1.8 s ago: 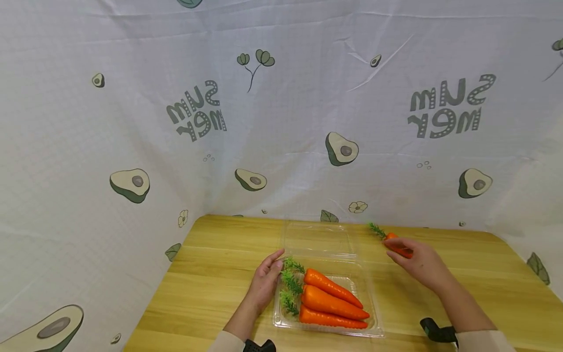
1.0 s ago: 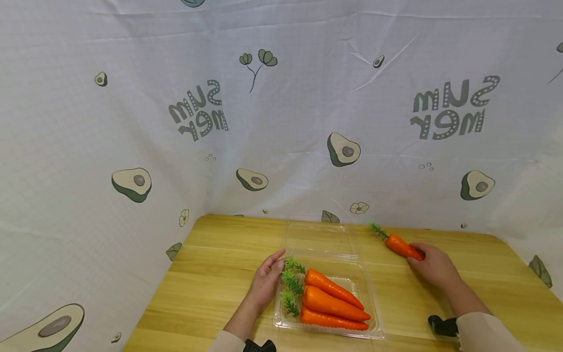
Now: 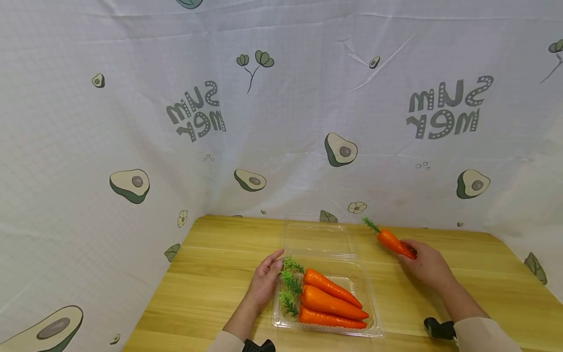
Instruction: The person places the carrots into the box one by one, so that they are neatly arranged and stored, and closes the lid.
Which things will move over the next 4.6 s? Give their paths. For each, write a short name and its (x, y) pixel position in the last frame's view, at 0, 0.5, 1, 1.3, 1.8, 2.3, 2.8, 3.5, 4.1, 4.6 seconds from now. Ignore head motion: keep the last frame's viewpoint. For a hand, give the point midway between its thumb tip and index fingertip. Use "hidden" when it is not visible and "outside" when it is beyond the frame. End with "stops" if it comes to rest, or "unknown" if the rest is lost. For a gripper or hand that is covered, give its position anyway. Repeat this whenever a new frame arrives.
orange carrot with green top: (393, 242) (385, 238) (375, 237) (369, 241) (354, 250) (341, 260) (328, 272) (324, 280) stops
right hand: (414, 252) (406, 248) (396, 248) (388, 252) (373, 260) (360, 269) (347, 282) (341, 291) (340, 290) (343, 284)

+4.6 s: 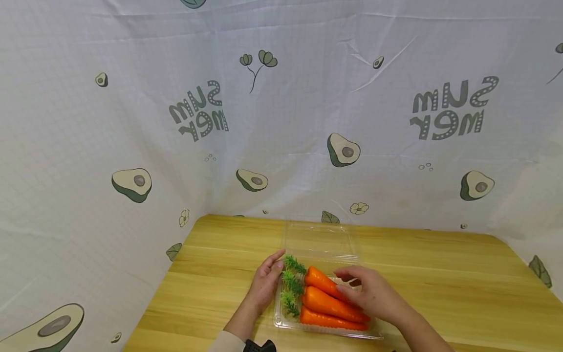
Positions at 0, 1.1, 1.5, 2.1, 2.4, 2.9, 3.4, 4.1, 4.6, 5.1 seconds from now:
orange carrot with green top: (325, 283) (325, 283) (325, 283) (325, 283) (325, 283) (325, 276) (324, 271) stops
clear plastic clamshell box: (326, 288) (326, 288) (326, 287) (326, 282) (325, 279) (325, 271) (325, 267) (325, 273) stops
left hand: (293, 258) (288, 256) (292, 259) (294, 258) (294, 257) (294, 251) (293, 245) (291, 247) stops
right hand: (345, 285) (374, 262) (371, 261) (372, 259) (373, 259) (372, 252) (370, 249) (368, 249) (370, 245) (378, 257)

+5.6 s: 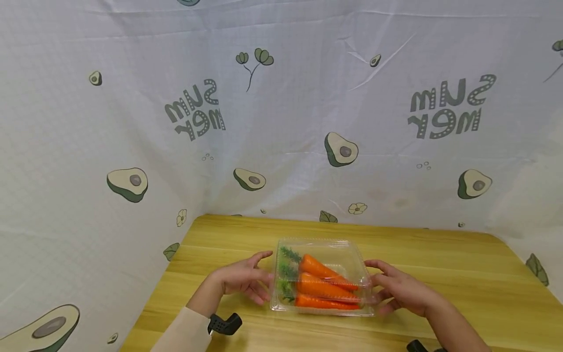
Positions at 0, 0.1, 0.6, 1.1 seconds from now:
orange carrot with green top: (320, 271) (320, 267) (320, 250) (320, 251)
clear plastic clamshell box: (321, 279) (321, 275) (320, 258) (319, 257)

